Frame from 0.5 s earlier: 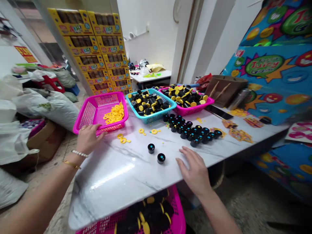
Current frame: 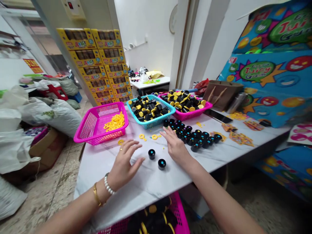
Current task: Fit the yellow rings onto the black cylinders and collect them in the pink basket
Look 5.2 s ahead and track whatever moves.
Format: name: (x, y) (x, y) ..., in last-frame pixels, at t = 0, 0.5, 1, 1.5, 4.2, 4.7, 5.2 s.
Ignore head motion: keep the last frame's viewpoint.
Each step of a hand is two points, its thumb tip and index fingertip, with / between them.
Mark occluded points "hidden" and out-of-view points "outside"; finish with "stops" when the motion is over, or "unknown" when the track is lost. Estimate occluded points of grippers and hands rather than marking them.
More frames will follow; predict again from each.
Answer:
yellow ring with tab: (155, 137) (155, 137) (155, 137) (174, 155) (201, 162) (191, 162) (181, 163)
left hand: (141, 156)/(142, 146) (144, 159)/(145, 153) (145, 154)/(145, 153) (136, 159)/(138, 156) (135, 134)/(138, 128) (140, 121)/(138, 118) (142, 118)/(139, 116)
right hand: (170, 142)/(161, 135) (166, 146)/(158, 146) unknown

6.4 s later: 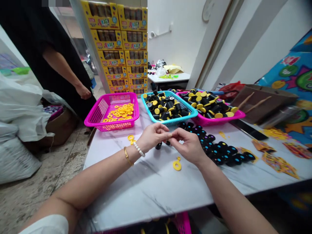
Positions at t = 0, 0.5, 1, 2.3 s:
black cylinder with blue dot: (158, 146) (160, 144) (157, 139) (150, 134)
black cylinder with blue dot: (168, 142) (168, 140) (169, 142) (158, 154)
left hand: (174, 134)/(168, 132) (161, 149)/(165, 142) (162, 145)/(160, 139) (154, 136)/(153, 130)
right hand: (171, 138)/(169, 139) (173, 139)/(169, 137) (168, 145)/(166, 139) (165, 133)/(164, 132)

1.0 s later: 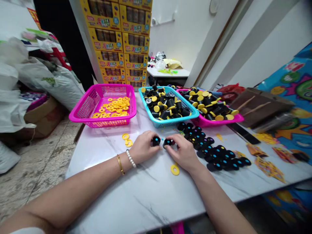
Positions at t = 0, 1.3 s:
black cylinder with blue dot: (156, 140) (147, 133)
black cylinder with blue dot: (168, 143) (155, 155)
left hand: (160, 147)/(159, 140) (151, 135)/(150, 128)
right hand: (167, 147)/(165, 140) (163, 132)/(162, 131)

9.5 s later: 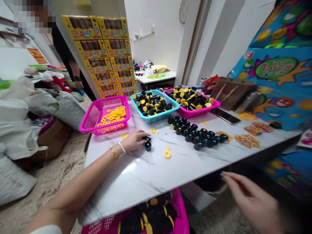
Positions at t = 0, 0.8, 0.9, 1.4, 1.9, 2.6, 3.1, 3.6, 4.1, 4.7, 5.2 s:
black cylinder with blue dot: (148, 139) (142, 130) stops
black cylinder with blue dot: (148, 146) (148, 146) (148, 146) (154, 138) (156, 139) (158, 139) (155, 135) stops
black cylinder with blue dot: hidden hidden hidden hidden hidden hidden hidden hidden (193, 148) (174, 158) (172, 158)
yellow ring with tab: (167, 154) (173, 153) (175, 149) (164, 153) (164, 153) (164, 153) (163, 153) (181, 153) (201, 154) (191, 167) (191, 153)
left hand: (147, 140)/(150, 134) (143, 132)/(142, 125) (143, 132)/(142, 125) (159, 142)/(157, 137) (160, 143)/(159, 134) (160, 143)/(160, 137) (158, 138)/(158, 128) (194, 154)/(193, 149) (200, 154)/(197, 149) (174, 162)/(175, 157) (175, 163)/(175, 157)

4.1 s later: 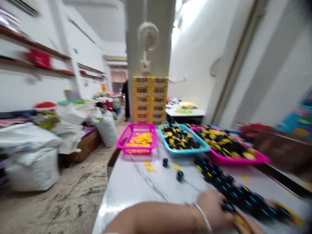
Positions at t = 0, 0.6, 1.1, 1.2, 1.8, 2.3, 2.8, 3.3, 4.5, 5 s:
black cylinder with blue dot: (228, 207) (201, 210) (198, 210) (198, 209) (201, 213) (202, 213) (199, 211) (202, 212) (200, 212) (199, 213)
yellow ring with tab: (241, 223) outside (224, 215) (222, 210) (229, 210) (217, 212) (203, 213) (205, 213) (203, 211) (201, 212)
left hand: (240, 222)/(234, 211) (200, 217)/(202, 209) (201, 219)/(202, 210) (201, 219)/(202, 211) (204, 224)/(203, 214) (204, 224)/(201, 214) (206, 225)/(207, 219) (204, 207)/(205, 218) (207, 225)/(204, 224) (207, 225)/(206, 220)
right hand: (221, 201)/(215, 194) outside/(214, 230) (223, 210)/(220, 212) (223, 210)/(221, 211) (227, 208)/(222, 204) (215, 208)/(213, 205) (202, 206)/(207, 211) (202, 206)/(206, 205) (199, 211)/(200, 209) (199, 207)/(199, 208)

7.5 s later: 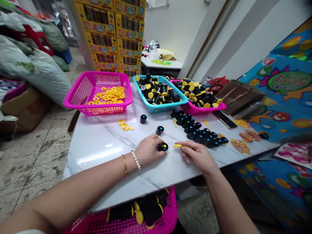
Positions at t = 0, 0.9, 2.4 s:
yellow ring with tab: (177, 146) (164, 147) (165, 148)
left hand: (165, 152)/(165, 147) (166, 154)/(164, 151) (169, 157)/(166, 153)
right hand: (180, 145)/(176, 144) (166, 143)/(166, 147) (167, 139)/(165, 142)

